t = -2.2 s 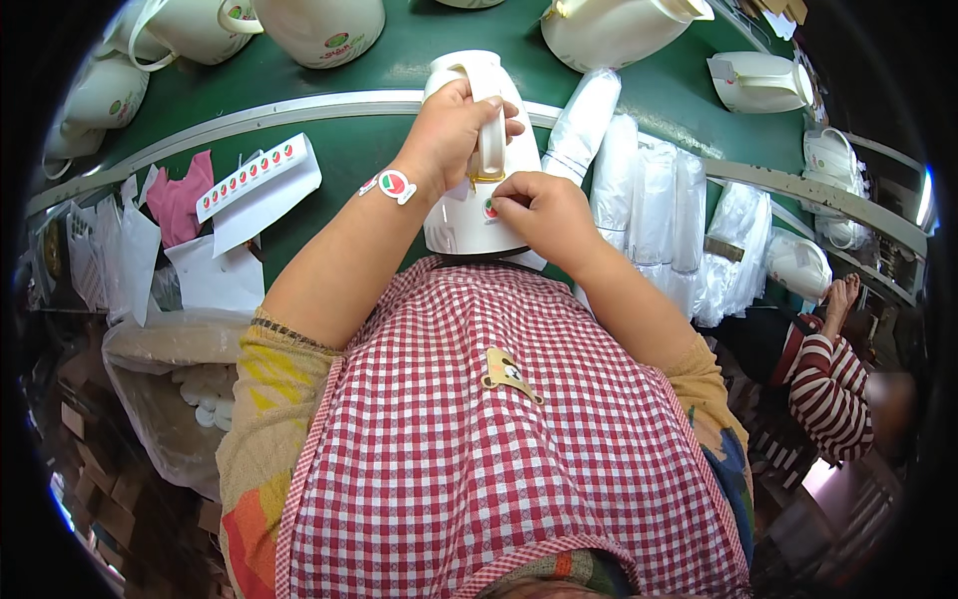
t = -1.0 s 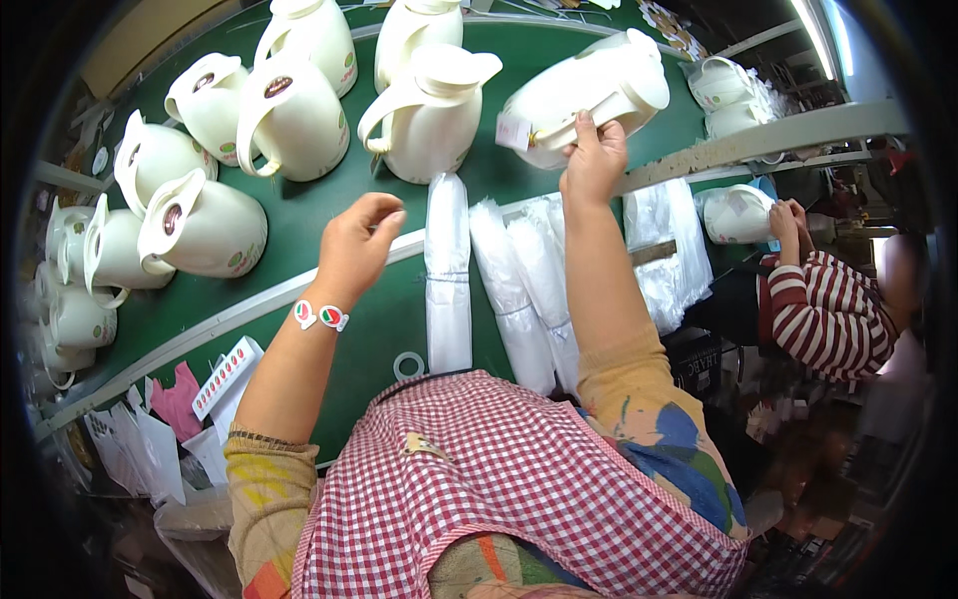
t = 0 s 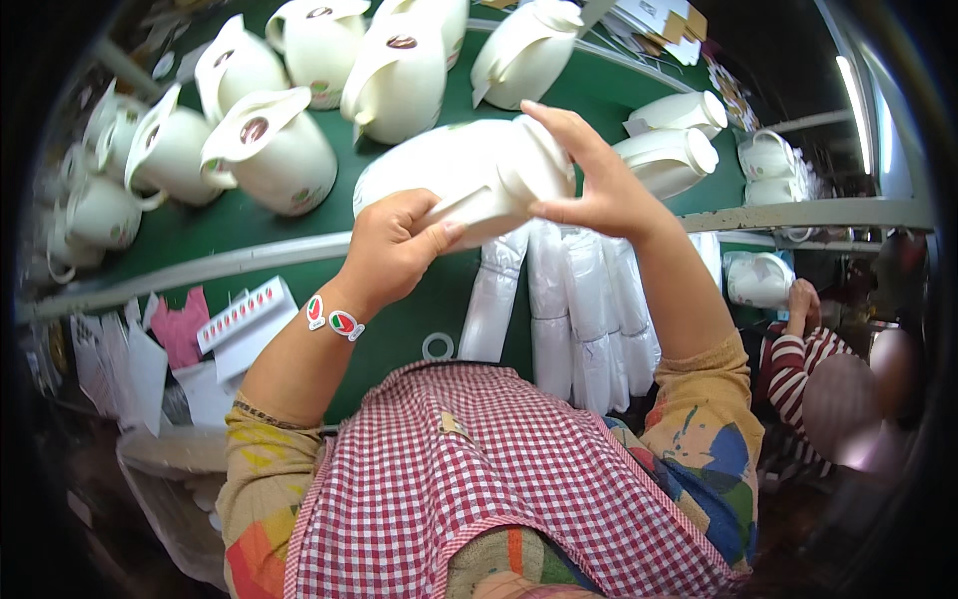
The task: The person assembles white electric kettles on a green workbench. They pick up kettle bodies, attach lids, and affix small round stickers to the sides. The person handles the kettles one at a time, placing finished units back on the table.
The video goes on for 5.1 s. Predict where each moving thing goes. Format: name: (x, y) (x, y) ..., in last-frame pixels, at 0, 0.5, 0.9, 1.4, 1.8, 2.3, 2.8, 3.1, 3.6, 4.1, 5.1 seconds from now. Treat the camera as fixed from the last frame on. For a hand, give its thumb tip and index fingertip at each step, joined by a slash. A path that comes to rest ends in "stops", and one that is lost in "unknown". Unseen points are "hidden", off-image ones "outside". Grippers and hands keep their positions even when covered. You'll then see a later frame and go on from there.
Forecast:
white kettle: (457, 180) (443, 272) (451, 269) (444, 270) (445, 272) (433, 277) (458, 271) (462, 269) (427, 237) (433, 228) (432, 227)
round red and green sticker: (316, 311) (334, 367) (340, 373) (334, 376) (337, 380) (341, 375) (413, 363) (400, 392) (469, 307) (446, 287) (435, 281)
round red and green sticker: (344, 323) (359, 379) (366, 383) (359, 385) (363, 390) (368, 386) (442, 378) (451, 379) (340, 281) (357, 243) (352, 253)
left hand: (454, 225)/(444, 222) (442, 304)/(436, 299) (447, 301)/(438, 296) (439, 303)/(431, 298) (445, 310)/(436, 306) (445, 308)/(433, 296) (506, 306)/(495, 282) (507, 311)/(498, 287) (407, 189)/(419, 192) (421, 159)/(430, 166) (421, 159)/(429, 165)
right hand: (537, 207)/(525, 109) (498, 291)/(481, 212) (513, 267)/(520, 205) (534, 209)/(536, 195) (494, 281)/(477, 196) (491, 282)/(472, 226) (405, 372)/(400, 358) (411, 381)/(407, 374) (478, 301)/(473, 298) (451, 282)/(452, 281) (449, 290)/(467, 229)

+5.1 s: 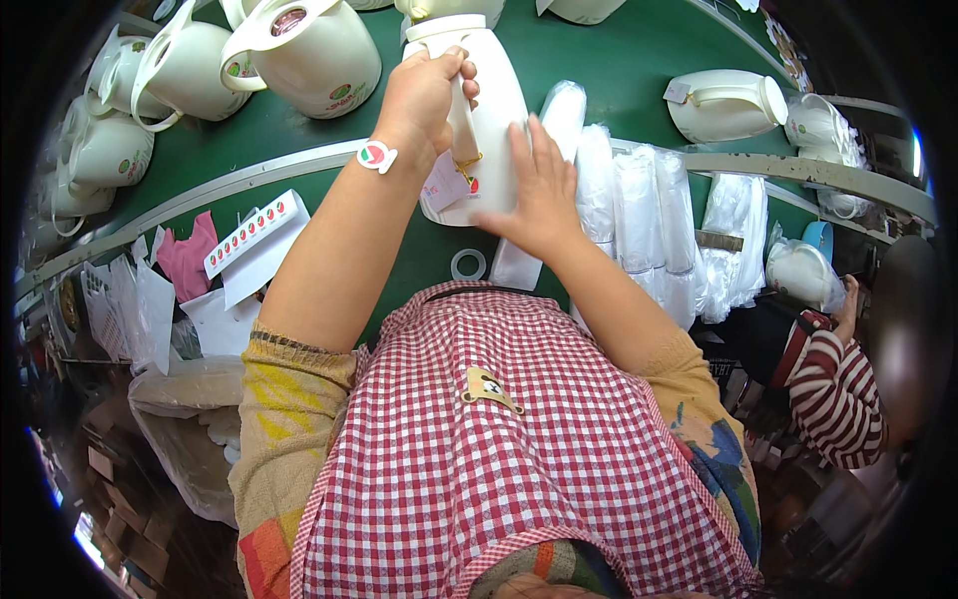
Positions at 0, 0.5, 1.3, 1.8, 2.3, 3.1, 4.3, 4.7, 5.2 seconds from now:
white kettle: (470, 127) (672, 38) (707, 17) (705, 36) stops
white kettle: (581, 9) (581, 9) outside (534, 76) (457, 189) (460, 178) (436, 171) (443, 161) (454, 160)
round red and green sticker: (374, 154) (520, 180) (538, 2) (391, 235) (369, 315) (376, 313) (395, 293) (397, 291) (515, 195)
left hand: (460, 48)/(469, 55) (661, 128)/(629, 106) outside (527, 121)/(527, 146) (466, 227)/(467, 233) (473, 213)/(470, 221) (470, 177)/(467, 182) (518, 187)/(515, 167) (491, 116)/(491, 127)
right hand: (488, 199)/(512, 129) (713, 101)/(707, 83) (711, 37)/(716, 38) (615, 99)/(615, 16) (532, 215)/(499, 147) (549, 176)/(541, 98) (489, 129)/(483, 73) (412, 289)/(402, 270) (531, 195)/(533, 188)

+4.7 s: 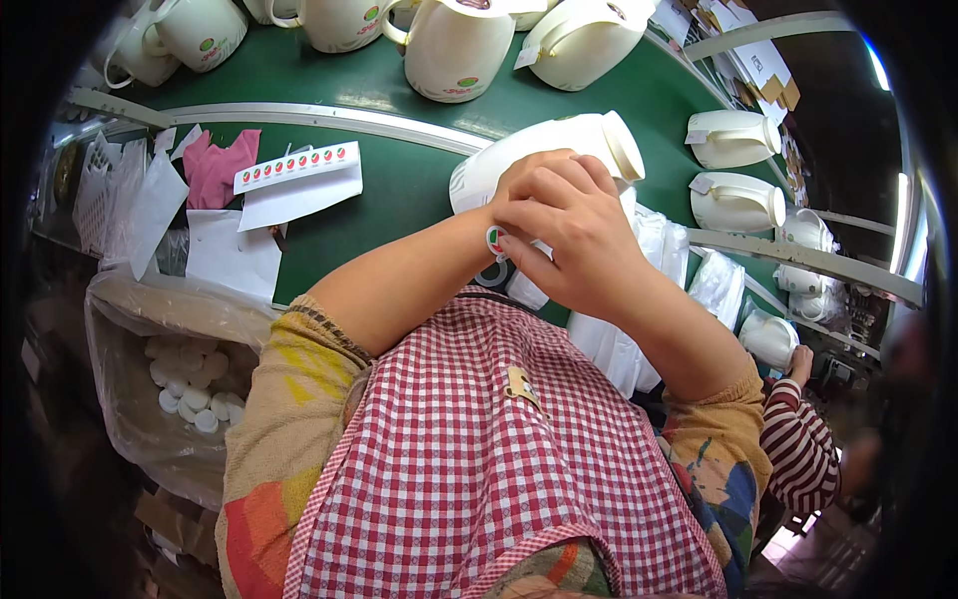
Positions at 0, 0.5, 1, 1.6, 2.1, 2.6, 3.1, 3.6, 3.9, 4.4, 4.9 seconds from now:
white kettle: (542, 162) (553, 164) (530, 192) (541, 183) (547, 187) (735, 137) (718, 168) (748, 180) stops
round red and green sticker: (495, 240) (609, 199) (521, 253) (519, 243) (517, 234) hidden hidden hidden hidden hidden hidden
white round lid: hidden hidden hidden hidden hidden hidden hidden hidden (221, 362) (219, 317) (216, 318)
left hand: (592, 202)/(589, 188) (583, 145)/(577, 153) (541, 123)/(545, 130) (540, 120)/(546, 125) (541, 124)/(544, 128) (621, 183)/(627, 157) (218, 309)/(222, 299) (194, 402)/(194, 396) (219, 367)/(207, 371) (207, 348)/(200, 351) (206, 357)/(210, 355)
right hand: (511, 242)/(509, 223) (620, 203)/(623, 198) (530, 249)/(529, 250) (526, 228)/(522, 227) (534, 259)/(559, 247) (734, 168)/(738, 163) (711, 178)/(716, 184) (269, 319)/(255, 309) (221, 382)/(217, 356) (224, 331)/(199, 294) (218, 328)/(198, 302)

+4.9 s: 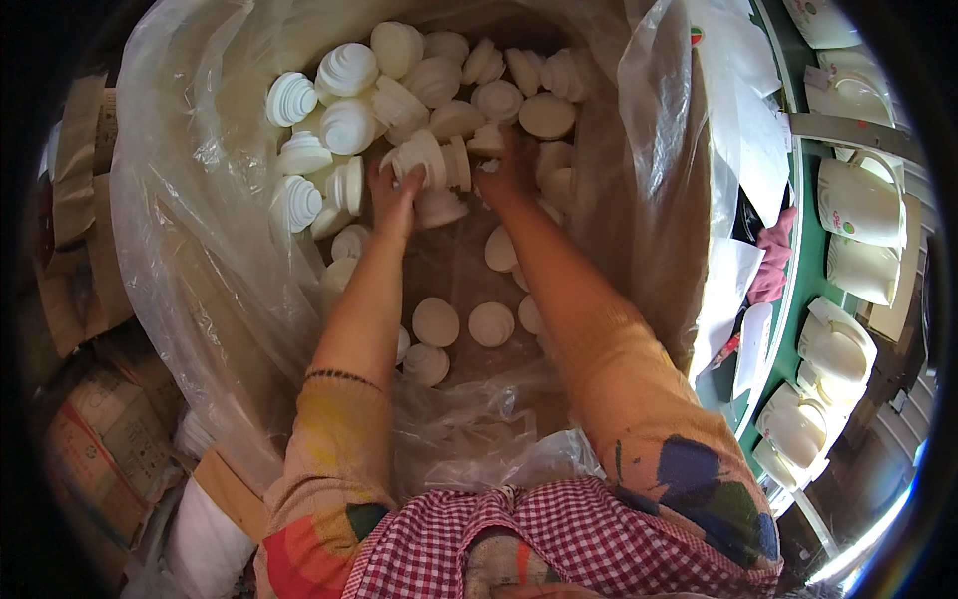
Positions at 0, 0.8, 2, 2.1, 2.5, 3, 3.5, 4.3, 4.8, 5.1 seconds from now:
white round lid: (416, 159) (396, 144) (815, 452) (815, 461) stops
white round lid: (451, 163) (435, 139) (832, 439) (837, 447) (851, 386) (860, 415) stops
white round lid: (488, 168) (483, 214) (819, 464) (804, 486) stops
white round lid: (486, 141) (508, 140) hidden hidden (836, 441) stops
white round lid: hidden hidden hidden hidden hidden hidden (576, 407) (494, 326) (479, 352) (476, 311)
white round lid: hidden hidden hidden hidden hidden hidden (522, 410) (450, 335) (475, 337) (500, 308)
white round lid: hidden hidden hidden hidden hidden hidden (472, 441) (437, 370) (464, 361) (510, 375)
left hand: (416, 165)/(401, 153) (355, 148)/(376, 119) (817, 448)/(820, 450) (822, 451)/(826, 454) (855, 386)/(859, 377) (838, 371)/(852, 375) (407, 261)/(390, 224) (444, 332)/(424, 309) (453, 335)/(449, 311) (404, 292)/(418, 247)
right hand: (472, 173)/(503, 124) (489, 210)/(539, 128) (817, 475)/(846, 453) (827, 455)/(852, 443) (849, 430)/(858, 427) (780, 489)/(785, 483) (602, 368)/(592, 328) (470, 325)/(471, 305) (468, 354)/(464, 340) (468, 314)/(473, 301)

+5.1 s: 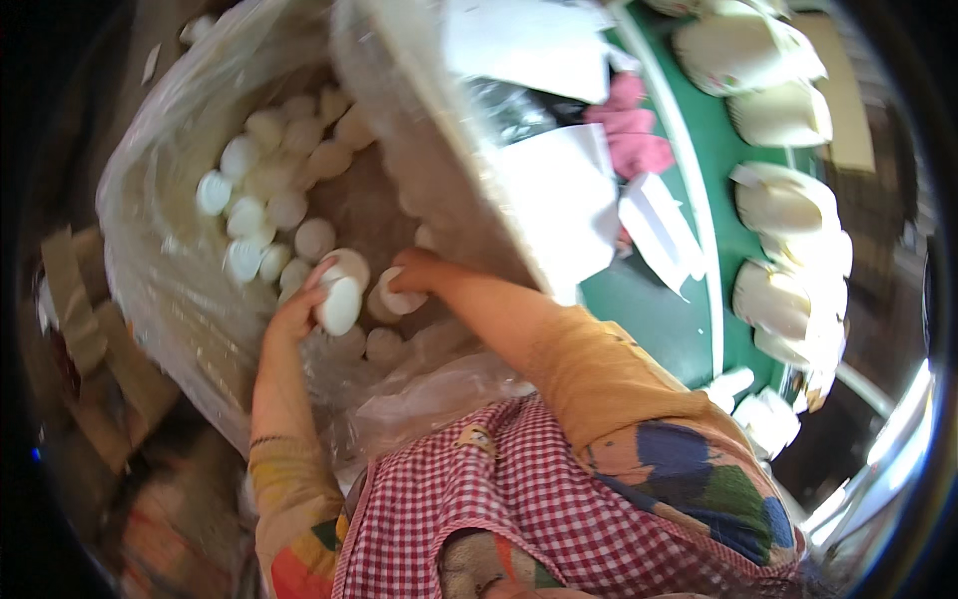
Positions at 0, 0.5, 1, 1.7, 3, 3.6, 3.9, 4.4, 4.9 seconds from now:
white sheet of round stickers: (662, 231) (662, 231) (662, 231) (662, 231) (678, 364) (712, 425) (715, 441) (715, 433) (711, 430)
white round lid: (400, 291) (807, 96) (835, 123) (835, 123) hidden hidden hidden hidden hidden
white round lid: (347, 270) (727, 215) (866, 234) (826, 200) (833, 219) (833, 219) (833, 219) hidden hidden
white round lid: (338, 304) (892, 366) hidden (812, 51) hidden (867, 221) (867, 221) (867, 221) hidden
left hand: (325, 293)/(333, 259) (494, 278)/(512, 136) (815, 219)/(780, 150) outside (701, 337)/(718, 329) (731, 436)/(739, 414) (725, 438)/(735, 437) (724, 441)/(730, 427) (731, 428)/(727, 425)
right hand: (390, 294)/(397, 284) (802, 104)/(822, 98) (795, 124)/(805, 99) (826, 190)/(826, 191) (699, 379)/(721, 340) (716, 438)/(740, 423) (720, 464)/(741, 442) (724, 453)/(736, 442) (726, 448)/(728, 437)

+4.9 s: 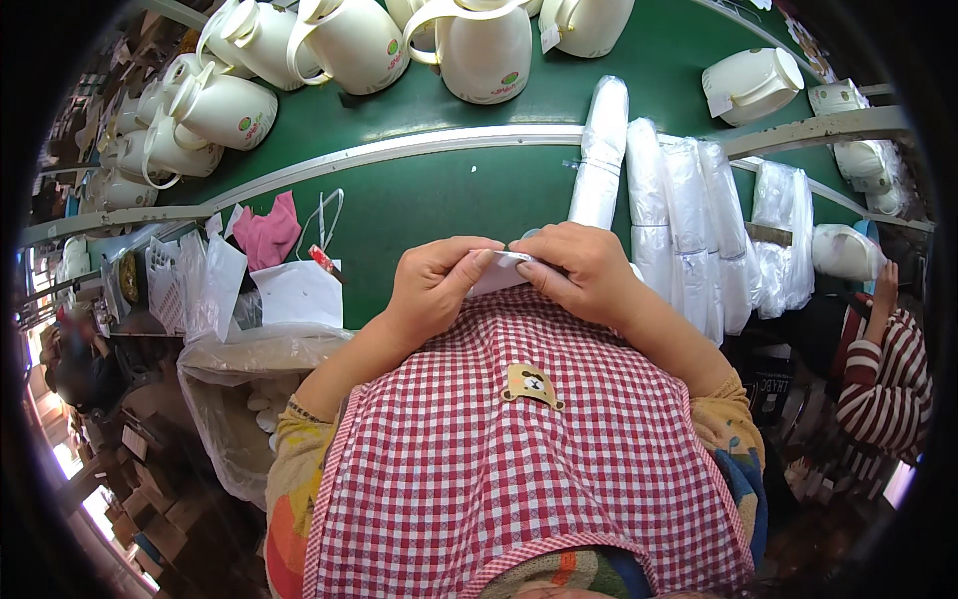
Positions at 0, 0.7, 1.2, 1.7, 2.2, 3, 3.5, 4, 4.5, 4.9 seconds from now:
round red and green sticker: hidden hidden (525, 236) (446, 248) (433, 265) (423, 274) (406, 278) (416, 272) (426, 280) (429, 295)
white sheet of round stickers: (501, 270) (514, 245) (535, 237) (583, 224) (526, 217) (527, 213) (490, 184) (489, 181) (463, 176) (479, 187)
left hand: (484, 255)/(495, 248) (492, 251)/(498, 242) (501, 252)/(507, 241) (529, 228)/(537, 222) (511, 224)/(514, 214) (503, 228)/(502, 216) (488, 220)/(489, 217) (484, 204)/(494, 213) (492, 211)/(500, 217) (504, 233)/(505, 229)
right hand: (525, 268)/(517, 252) (530, 254)/(520, 251) (536, 237)/(528, 243) (466, 256)/(456, 244) (533, 227)/(527, 218) (527, 223)/(515, 219) (520, 216)/(515, 205) (507, 221)/(511, 211) (508, 226)/(509, 221) (519, 234)/(523, 236)

